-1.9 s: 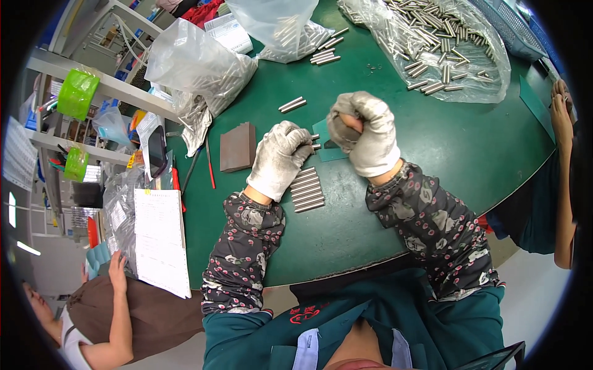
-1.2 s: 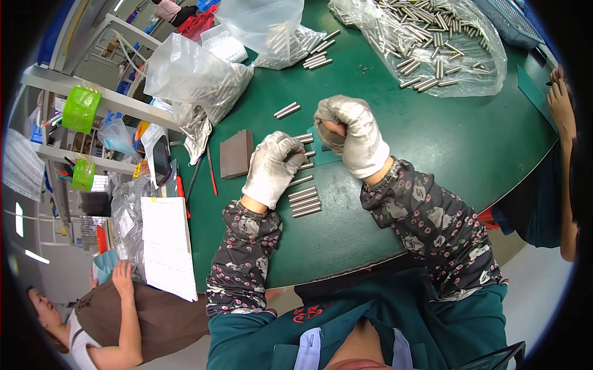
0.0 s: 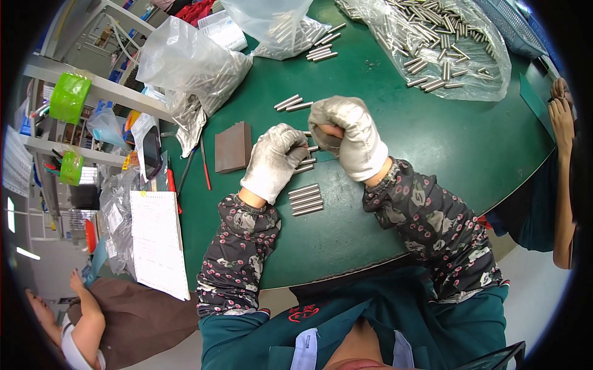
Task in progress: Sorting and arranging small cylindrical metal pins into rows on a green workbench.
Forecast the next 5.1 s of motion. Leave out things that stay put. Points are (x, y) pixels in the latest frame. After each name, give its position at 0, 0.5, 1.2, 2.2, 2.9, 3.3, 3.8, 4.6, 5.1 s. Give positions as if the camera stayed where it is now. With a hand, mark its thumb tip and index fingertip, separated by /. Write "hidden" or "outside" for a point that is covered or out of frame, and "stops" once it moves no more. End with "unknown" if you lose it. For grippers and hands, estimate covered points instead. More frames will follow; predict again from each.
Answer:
wooden-handled deburring tool: (329, 132) (345, 126) (345, 126) (348, 122) (345, 122) (345, 122) (345, 125) (337, 133) (344, 126)
steel pin: (310, 149) (311, 150) (311, 149) (310, 147) (307, 130) stops
steel pin: (307, 162) (307, 162) (307, 162) (307, 162) (304, 165) (305, 154) (311, 150) stops
left hand: (304, 153)/(302, 145) (302, 153)/(300, 146) (303, 153)/(301, 145) (302, 152)/(300, 144) (296, 165)/(296, 155) (299, 162)/(298, 151) (300, 154)/(299, 145) (305, 153)/(303, 145) (306, 154)/(305, 145)
right hand: (327, 104)/(341, 137) (348, 94)/(355, 128) (350, 95)/(352, 128) (350, 88)/(355, 125) (348, 88)/(354, 127) (348, 90)/(353, 127) (350, 97)/(340, 125) (339, 103)/(347, 135) (352, 93)/(354, 129)

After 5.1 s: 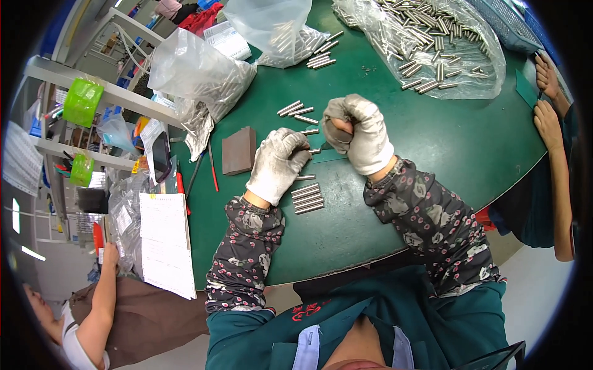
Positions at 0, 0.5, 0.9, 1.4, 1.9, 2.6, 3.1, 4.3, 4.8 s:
wooden-handled deburring tool: (340, 128) (343, 129) (342, 131) (343, 130) (317, 131) (338, 131) stops
right hand: (347, 96)/(350, 131) (346, 104)/(353, 134) (344, 105)/(350, 133) (346, 105)/(352, 135) (311, 104)/(321, 132) (341, 103)/(348, 137) (342, 105)/(348, 138) (342, 100)/(346, 136) (342, 104)/(348, 137)

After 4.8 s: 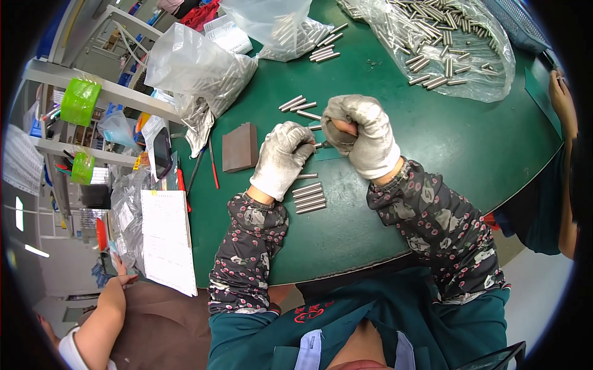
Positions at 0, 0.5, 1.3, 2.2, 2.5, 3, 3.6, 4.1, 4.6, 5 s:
wooden-handled deburring tool: (343, 129) (341, 129) (325, 134) (345, 129) (344, 131) (342, 127) (337, 129) (346, 122) stops
right hand: (346, 100)/(353, 134) (344, 100)/(352, 134) (325, 100)/(332, 132) (347, 99)/(354, 135) (348, 103)/(354, 134) (346, 99)/(350, 130) (342, 98)/(339, 130) (347, 93)/(354, 126) (349, 92)/(355, 125) (342, 91)/(350, 125)

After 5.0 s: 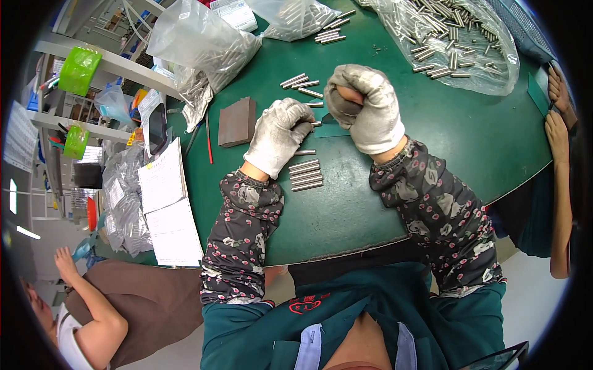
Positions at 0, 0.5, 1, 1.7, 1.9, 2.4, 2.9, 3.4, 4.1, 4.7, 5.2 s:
steel pin: (315, 124) (314, 124) (314, 123) (317, 124) (318, 122) (317, 122) (318, 121) (317, 121) (316, 121) (315, 111) (315, 111)
steel pin: (304, 153) (304, 153) (304, 153) (304, 153) (304, 153) (304, 153) (304, 153) (304, 153) (304, 153) (304, 153) (315, 123)
left hand: (306, 127)/(307, 120) (306, 127)/(306, 120) (310, 126)/(311, 121) (310, 129)/(309, 119) (309, 128)/(308, 118) (310, 129)/(308, 121) (308, 127)/(307, 120) (309, 127)/(308, 121) (311, 126)/(309, 120) (299, 145)/(300, 132) (306, 131)/(306, 121)
right hand: (348, 66)/(353, 102) (348, 67)/(350, 99) (349, 67)/(351, 102) (359, 65)/(363, 98) (355, 67)/(359, 101) (355, 67)/(347, 96) (356, 69)/(341, 94) (358, 68)/(359, 99) (364, 65)/(365, 97) (359, 69)/(361, 101) (357, 67)/(359, 99)

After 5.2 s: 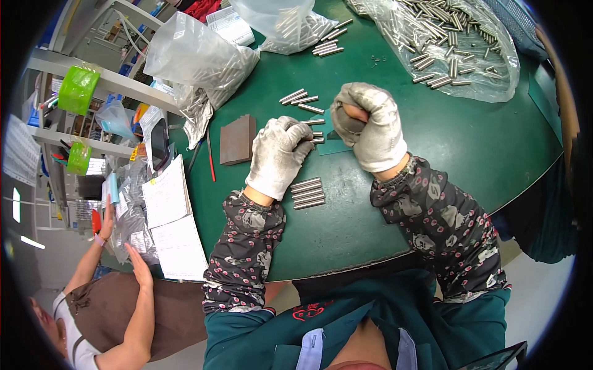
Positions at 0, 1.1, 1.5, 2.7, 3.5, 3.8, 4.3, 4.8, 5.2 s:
wooden-handled deburring tool: (353, 114) (346, 113) (345, 114) (354, 113) (351, 117) (354, 118) (339, 128) (348, 120) (355, 115)
steel pin: (306, 181) (309, 179) (312, 183) (318, 136) stops
steel pin: (307, 187) (307, 187) (316, 187) (316, 147) (317, 146) (318, 146) (322, 143) (314, 146) (317, 144)
left hand: (307, 147)/(307, 136) (296, 186)/(297, 174) (306, 185)/(303, 174) (308, 153)/(306, 143) unknown
right hand: (357, 84)/(359, 116) (347, 82)/(350, 116) (350, 81)/(352, 119) (359, 80)/(362, 117) (354, 88)/(360, 121) (358, 87)/(362, 120) (335, 103)/(329, 125) unknown

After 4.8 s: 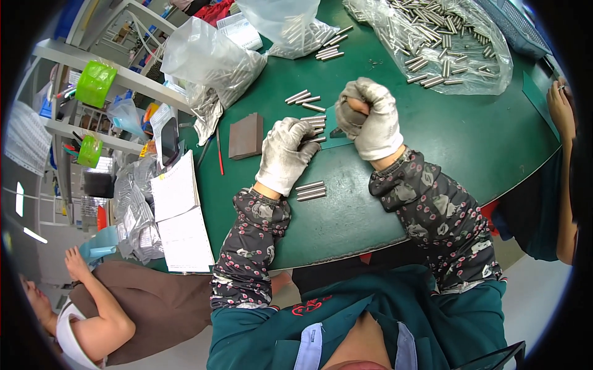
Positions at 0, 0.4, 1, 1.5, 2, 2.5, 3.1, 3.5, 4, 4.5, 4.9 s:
wooden-handled deburring tool: (347, 114) (353, 110) (352, 110) (341, 120) (356, 108) (350, 112) (350, 111) (341, 120) (357, 107) (348, 114) hidden
left hand: (312, 146)/(311, 133) (309, 144)/(310, 133) (311, 144)/(311, 135) (315, 143)/(315, 134) (313, 144)/(312, 133) (311, 144)/(311, 134) (312, 143)/(312, 134) (315, 143)/(313, 134) (310, 140)/(309, 133) (306, 172)/(304, 160) (311, 186)/(311, 176)

